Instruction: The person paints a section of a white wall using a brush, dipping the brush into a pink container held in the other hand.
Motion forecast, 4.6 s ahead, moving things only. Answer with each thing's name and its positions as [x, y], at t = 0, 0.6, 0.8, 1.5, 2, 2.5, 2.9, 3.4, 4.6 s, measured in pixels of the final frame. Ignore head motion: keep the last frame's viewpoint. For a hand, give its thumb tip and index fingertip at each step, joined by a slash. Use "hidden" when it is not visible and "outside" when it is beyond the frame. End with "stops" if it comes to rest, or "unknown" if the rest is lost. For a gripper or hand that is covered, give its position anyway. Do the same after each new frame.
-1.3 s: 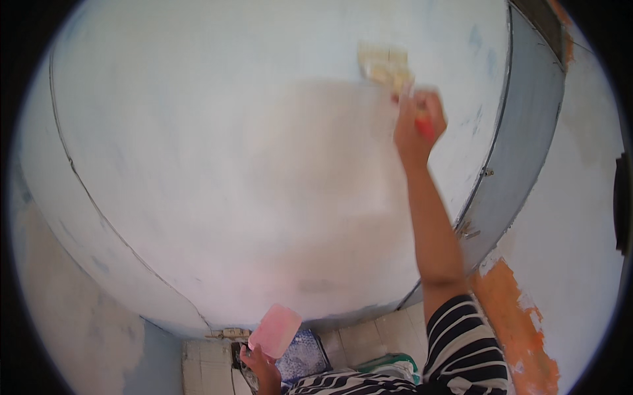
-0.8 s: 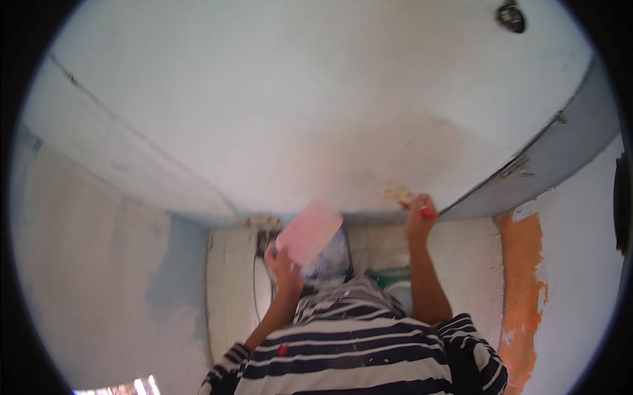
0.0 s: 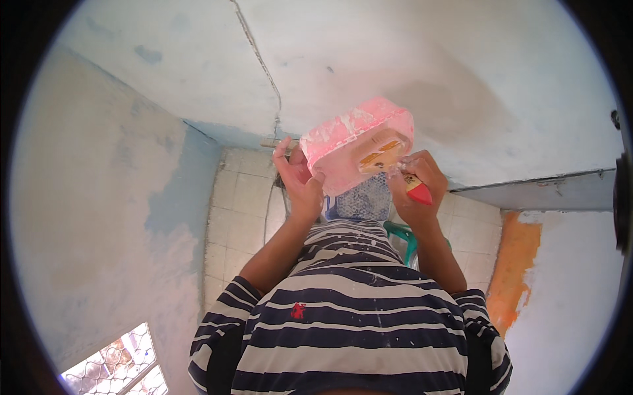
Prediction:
paintbrush with red-tipped handle: [394, 170] [373, 166] [393, 168] [484, 188] [558, 164] [534, 163] [605, 148] [530, 167] [547, 159]
pink plastic paint container: [356, 144] [340, 133] [355, 134] [426, 151] [412, 154] [412, 164] [421, 168] [422, 170] [414, 178]
left hand: [322, 171]/[289, 136] [305, 159]/[276, 123] [319, 161]/[290, 123] [397, 153]/[383, 134] [387, 157]/[379, 146] [389, 167]/[379, 156] [400, 168]/[387, 157] [403, 170]/[389, 158] [395, 181]/[382, 170]
right hand: [400, 168]/[408, 171] [383, 167]/[386, 173] [406, 172]/[409, 174] [493, 204]/[493, 194] [563, 175]/[561, 168] [538, 167]/[536, 162] [608, 156]/[606, 148] [539, 169]/[536, 166] [549, 170]/[546, 163]

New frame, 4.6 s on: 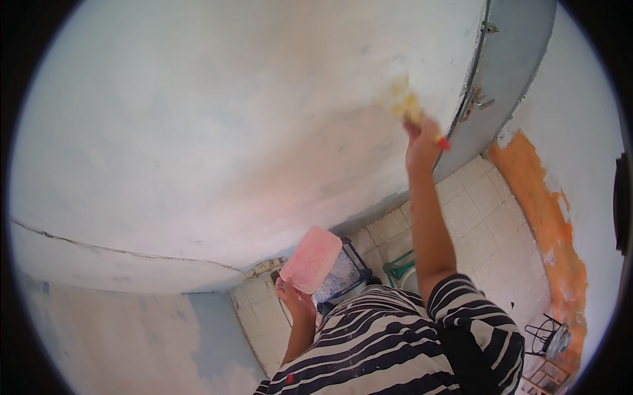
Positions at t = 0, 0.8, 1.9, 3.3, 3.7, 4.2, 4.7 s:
paintbrush with red-tipped handle: [413, 113] [382, 154] [356, 88] [367, 125] [371, 147] [376, 76] [368, 194]
pink plastic paint container: [311, 260] [313, 263] [308, 265] [306, 278] [318, 281] [317, 272] [311, 279]
left hand: [289, 280]/[282, 274] [290, 282]/[284, 278] [287, 285]/[278, 282] [288, 299]/[281, 297] [297, 300]/[289, 297] [295, 290]/[287, 288] [290, 298]/[282, 294]
right hand: [426, 121]/[420, 115] [393, 156]/[391, 153] [368, 84]/[366, 88] [370, 127]/[375, 124] [377, 151]/[378, 152] [387, 80]/[385, 75] [372, 190]/[373, 189]

